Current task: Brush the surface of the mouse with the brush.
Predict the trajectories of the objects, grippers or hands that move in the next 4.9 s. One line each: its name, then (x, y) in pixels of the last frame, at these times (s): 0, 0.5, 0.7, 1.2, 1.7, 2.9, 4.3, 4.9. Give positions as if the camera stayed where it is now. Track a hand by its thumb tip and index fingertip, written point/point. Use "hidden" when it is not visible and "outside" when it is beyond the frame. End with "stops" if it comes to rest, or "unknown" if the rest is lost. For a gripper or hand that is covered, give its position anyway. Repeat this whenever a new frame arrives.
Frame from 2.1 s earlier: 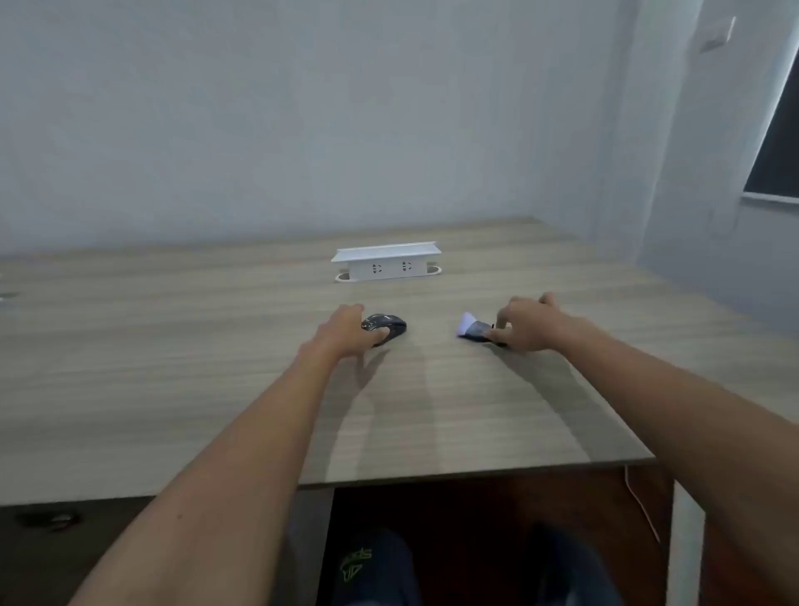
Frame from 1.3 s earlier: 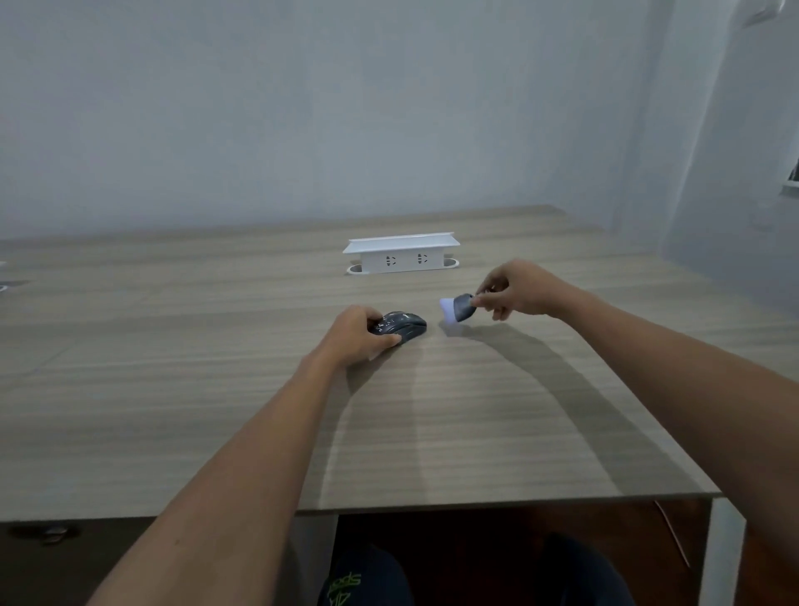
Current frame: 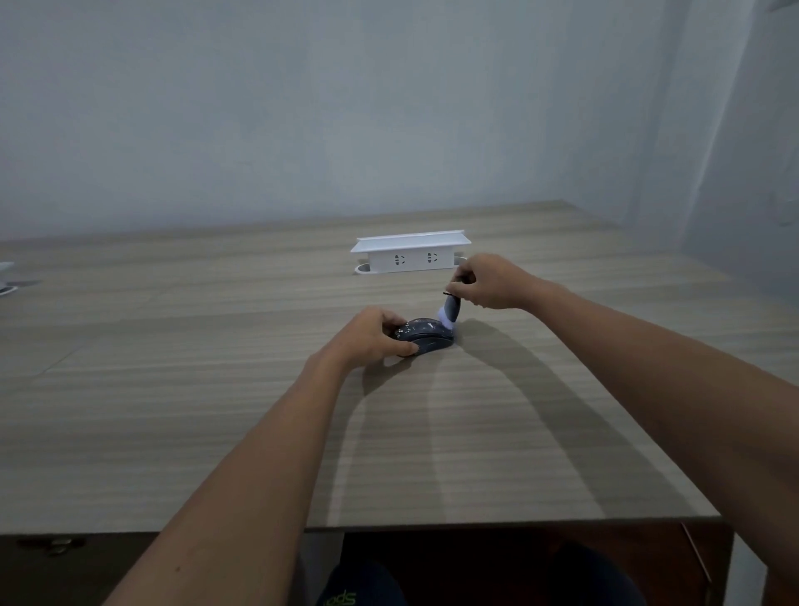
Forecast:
small dark-handled brush with lavender bristles: (452, 304) (449, 307) (437, 299) (434, 300) (452, 307) (439, 304) (456, 311) (456, 312)
right hand: (451, 285)/(462, 295) (439, 289)/(445, 296) (439, 276)/(444, 289) (431, 280)/(438, 285) (446, 286)/(451, 293) (445, 282)/(451, 295) (455, 289)/(462, 304) (454, 290)/(461, 303)

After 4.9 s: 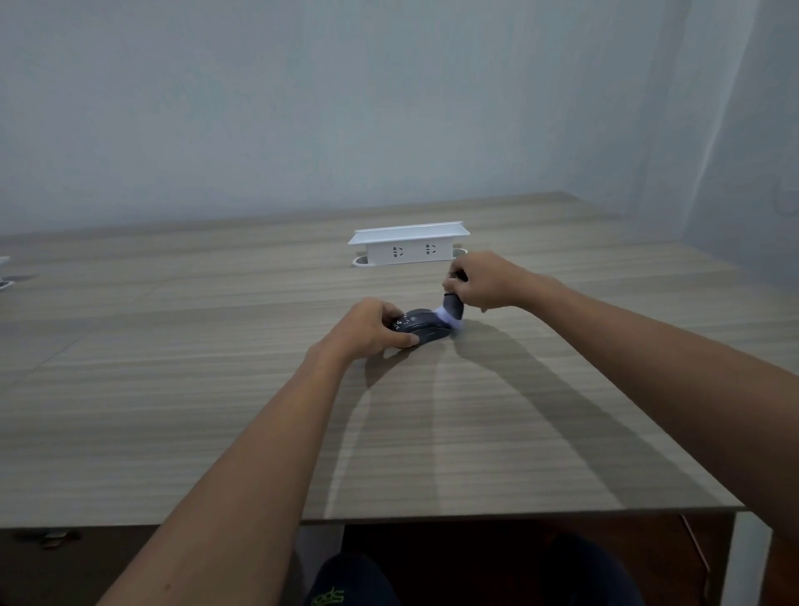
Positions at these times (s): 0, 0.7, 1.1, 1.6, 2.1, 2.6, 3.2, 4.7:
small dark-handled brush with lavender bristles: (453, 302) (426, 292) (422, 290) (428, 291) (451, 300) (449, 296) (445, 298) (451, 301)
right hand: (452, 280)/(458, 293) (425, 269)/(430, 280) (423, 267)/(426, 276) (425, 270)/(427, 277) (446, 281)/(448, 288) (446, 278)/(446, 286) (444, 276)/(447, 285) (455, 280)/(458, 289)

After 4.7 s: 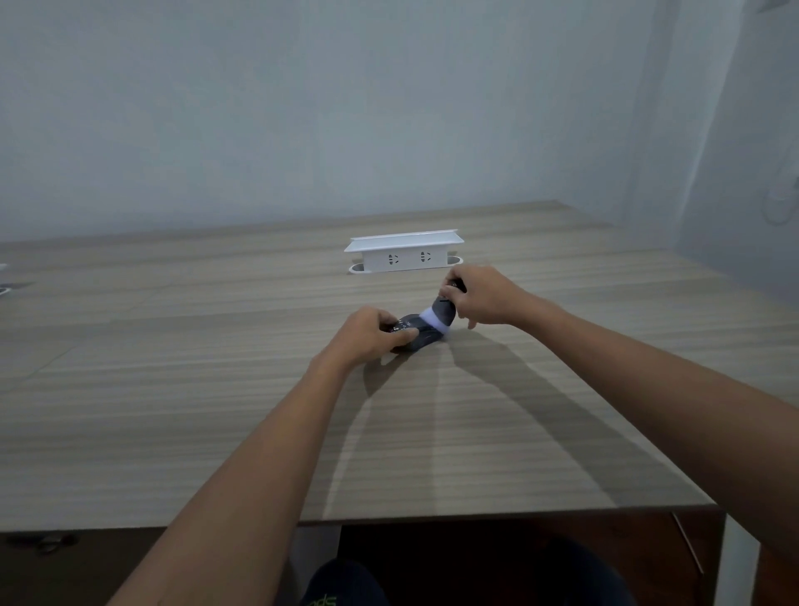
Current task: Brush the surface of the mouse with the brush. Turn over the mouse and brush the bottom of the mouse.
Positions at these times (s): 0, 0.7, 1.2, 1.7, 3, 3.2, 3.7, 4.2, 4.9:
small dark-handled brush with lavender bristles: (444, 307) (449, 311) (448, 320) (436, 331) (431, 323) (431, 319) (426, 317) (434, 318) (429, 333)
right hand: (448, 286)/(451, 296) (460, 301)/(458, 315) (461, 316)/(459, 335) (451, 327)/(453, 346) (439, 306)/(437, 316) (439, 303)/(439, 310) (430, 299)/(434, 308) (438, 301)/(441, 302) (438, 320)/(440, 334)

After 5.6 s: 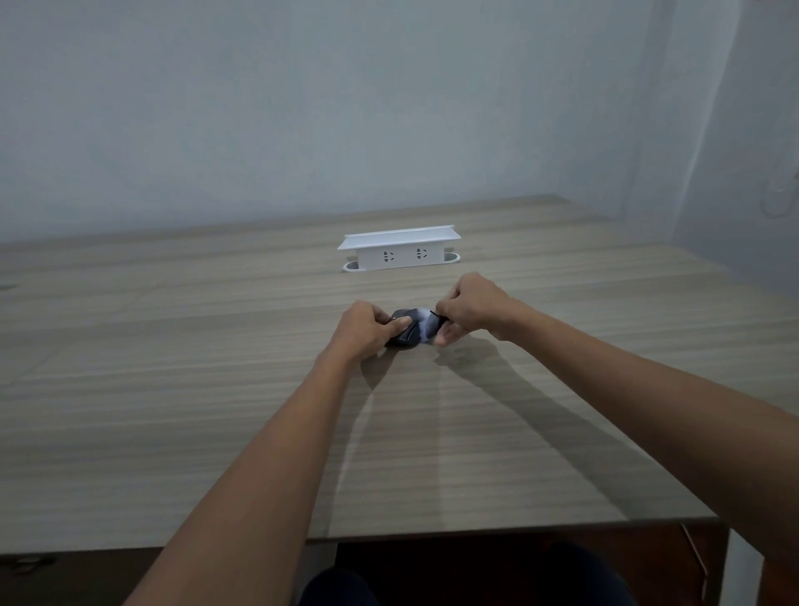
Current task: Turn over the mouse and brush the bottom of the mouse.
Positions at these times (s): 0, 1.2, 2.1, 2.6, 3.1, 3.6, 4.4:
black computer mouse: (406, 329) (417, 334) stops
small dark-handled brush with lavender bristles: (434, 322) (445, 303) (458, 304) (457, 294) (428, 297) (422, 302) (450, 308)
left hand: (407, 318)/(393, 336) (391, 326)/(381, 323) (405, 346)/(418, 313) (413, 346)/(411, 322) (419, 351)/(409, 338) stops
right hand: (443, 316)/(441, 325) (451, 287)/(451, 296) (465, 283)/(465, 293) (461, 278)/(464, 288) (427, 278)/(438, 293) (420, 285)/(441, 296) (437, 296)/(459, 306)

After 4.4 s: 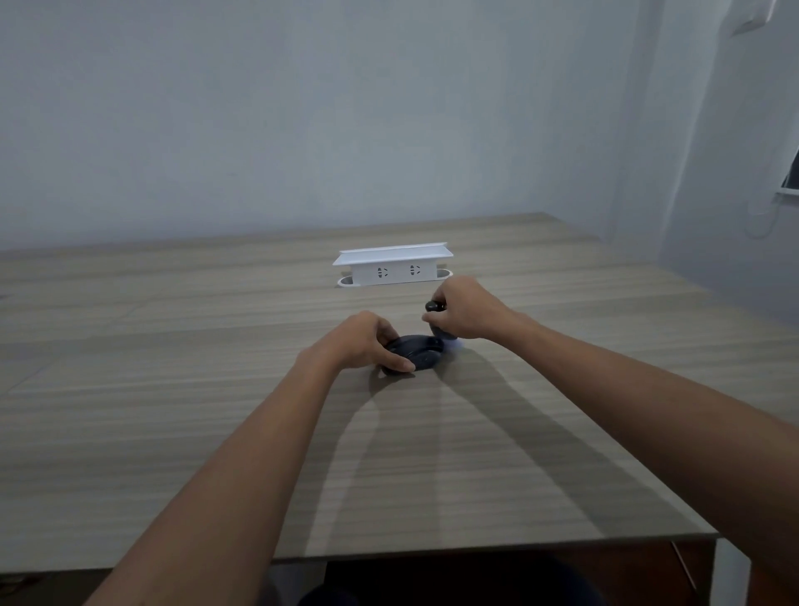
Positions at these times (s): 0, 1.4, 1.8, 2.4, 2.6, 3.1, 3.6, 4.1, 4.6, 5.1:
small dark-handled brush with lavender bristles: (442, 326) (452, 334) (440, 327) (430, 321) (444, 325) (440, 321) (446, 326) (446, 338) (433, 345) (429, 346)
left hand: (414, 369)/(401, 350) (418, 369)/(402, 354) (418, 367)/(400, 354) (420, 368)/(401, 356) (420, 368)/(403, 355) (420, 365)/(400, 356) (407, 345)/(399, 334) (406, 345)/(399, 332) (401, 343)/(399, 330) (399, 343)/(397, 329)
right hand: (429, 314)/(451, 324) (443, 320)/(466, 332) (439, 310)/(459, 329) (427, 300)/(446, 318) (433, 309)/(449, 319) (438, 303)/(453, 314) (453, 315)/(461, 324) (457, 332)/(460, 346) (443, 336)/(451, 352) (441, 340)/(447, 359)

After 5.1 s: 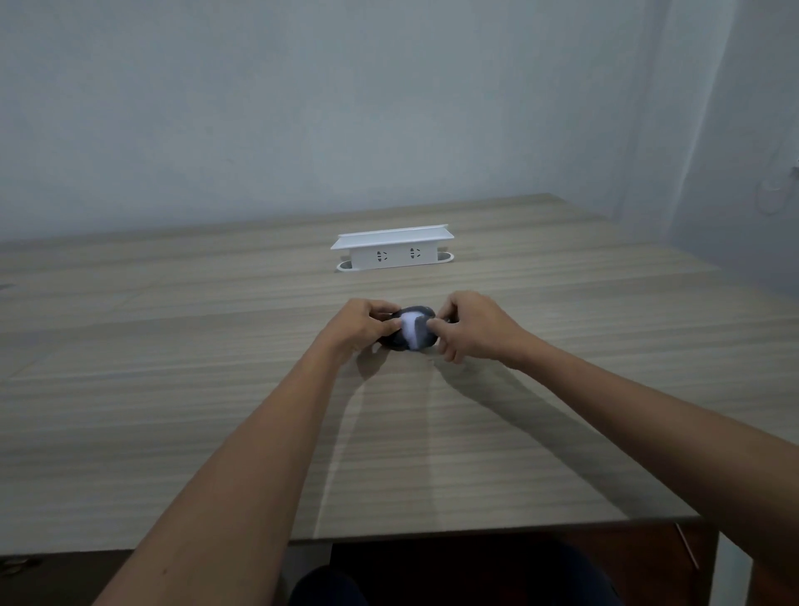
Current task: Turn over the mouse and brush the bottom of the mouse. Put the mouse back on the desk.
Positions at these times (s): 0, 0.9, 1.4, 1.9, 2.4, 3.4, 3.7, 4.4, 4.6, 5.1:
small dark-handled brush with lavender bristles: (427, 329) (435, 321) (443, 314) (444, 316) (439, 310) (447, 321) (453, 317) (442, 330) (450, 314) (439, 318)
left hand: (397, 326)/(395, 313) (399, 324)/(396, 311) (401, 324)/(396, 311) (401, 321)/(397, 308) (396, 310)/(395, 325) (403, 354)/(401, 316) stops
right hand: (439, 322)/(445, 341) (446, 313)/(447, 336) (456, 306)/(456, 328) (458, 306)/(458, 326) (448, 299)/(451, 307) (453, 308)/(457, 317) (459, 302)/(463, 312) (445, 310)/(451, 322) (452, 298)/(458, 310) (436, 301)/(445, 311)

